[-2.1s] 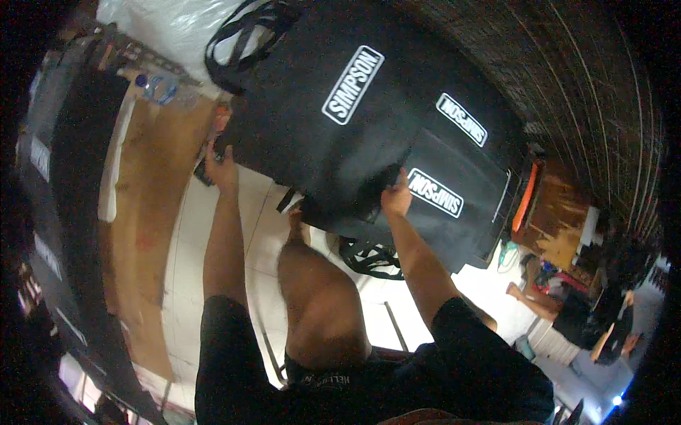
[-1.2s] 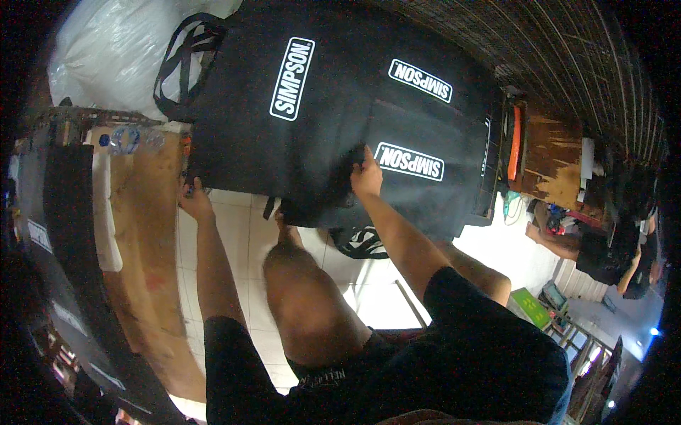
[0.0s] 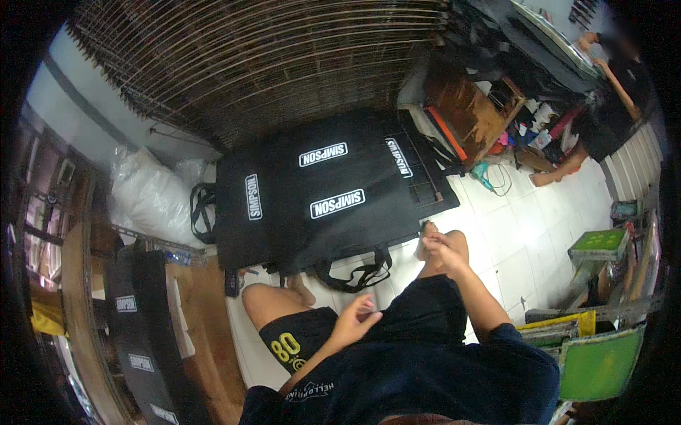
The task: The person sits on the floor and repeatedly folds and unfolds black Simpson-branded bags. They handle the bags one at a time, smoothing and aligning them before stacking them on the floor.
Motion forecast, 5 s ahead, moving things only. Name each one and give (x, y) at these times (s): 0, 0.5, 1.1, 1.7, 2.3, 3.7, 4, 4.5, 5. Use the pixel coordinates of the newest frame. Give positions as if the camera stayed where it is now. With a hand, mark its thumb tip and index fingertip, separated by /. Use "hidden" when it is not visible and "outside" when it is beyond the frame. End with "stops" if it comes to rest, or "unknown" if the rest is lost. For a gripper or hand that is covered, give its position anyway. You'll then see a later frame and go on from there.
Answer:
black Simpson tote bag: hidden hidden hidden hidden (501, 32) (475, 227) (443, 184) (406, 165) (404, 165)
left hand: (375, 315)/(368, 295) (378, 304)/(372, 293) (375, 304)/(370, 293) (369, 298)/(364, 290) (365, 291)/(360, 287) (393, 201)/(383, 179) (382, 191)/(374, 169) (374, 203)/(359, 193) (376, 210)/(370, 200)
right hand: (424, 239)/(427, 238) (397, 241)/(402, 237) (416, 226)/(418, 218) (596, 106)/(572, 102) (559, 59)/(542, 59) (567, 192)/(549, 168) (514, 176)/(511, 157) (458, 185)/(462, 170) (463, 187)/(467, 170)

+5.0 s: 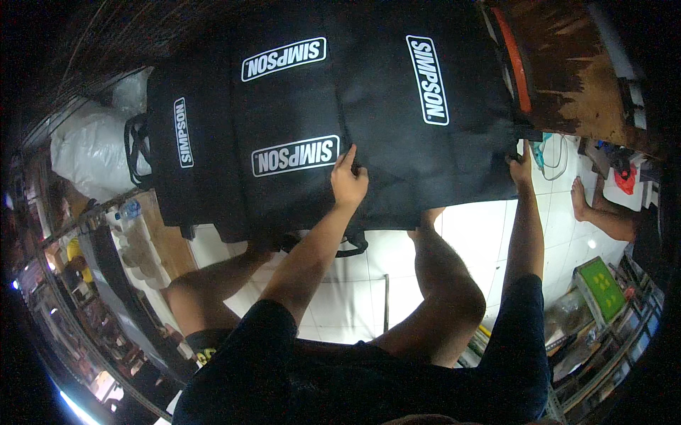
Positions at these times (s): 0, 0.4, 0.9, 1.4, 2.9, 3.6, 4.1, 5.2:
wire drying rack shelf: hidden hidden hidden hidden outside (276, 122) (220, 151) (221, 148)
left hand: (360, 169)/(354, 148) (357, 169)/(354, 156) (354, 170)/(350, 157) (350, 170)/(349, 162) (106, 20)/(98, 24) (324, 218)/(309, 198) (301, 284)/(305, 256) (293, 280)/(284, 256)
right hand: (509, 158)/(525, 136) (507, 158)/(513, 143) (502, 163)/(505, 149) (501, 167)/(509, 160) (513, 267)/(522, 257) (485, 268)/(493, 255) (447, 182)/(465, 154) (351, 209)/(359, 199)

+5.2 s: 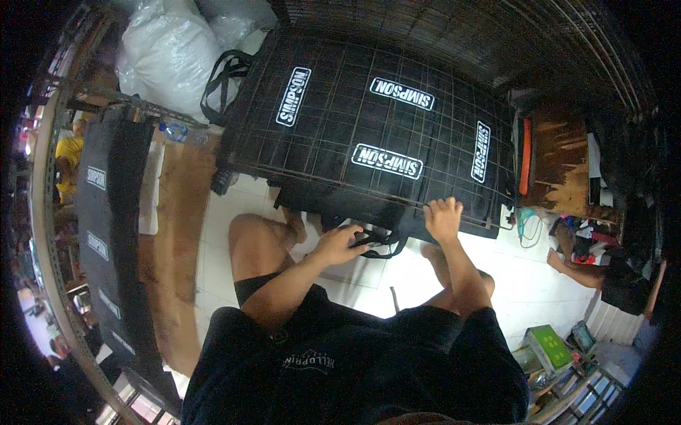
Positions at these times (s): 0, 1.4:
wire drying rack shelf: (383, 125) (418, 161)
left hand: (365, 249)/(360, 229) (362, 300)/(363, 272)
right hand: (427, 209)/(432, 204) (482, 294)/(482, 283)

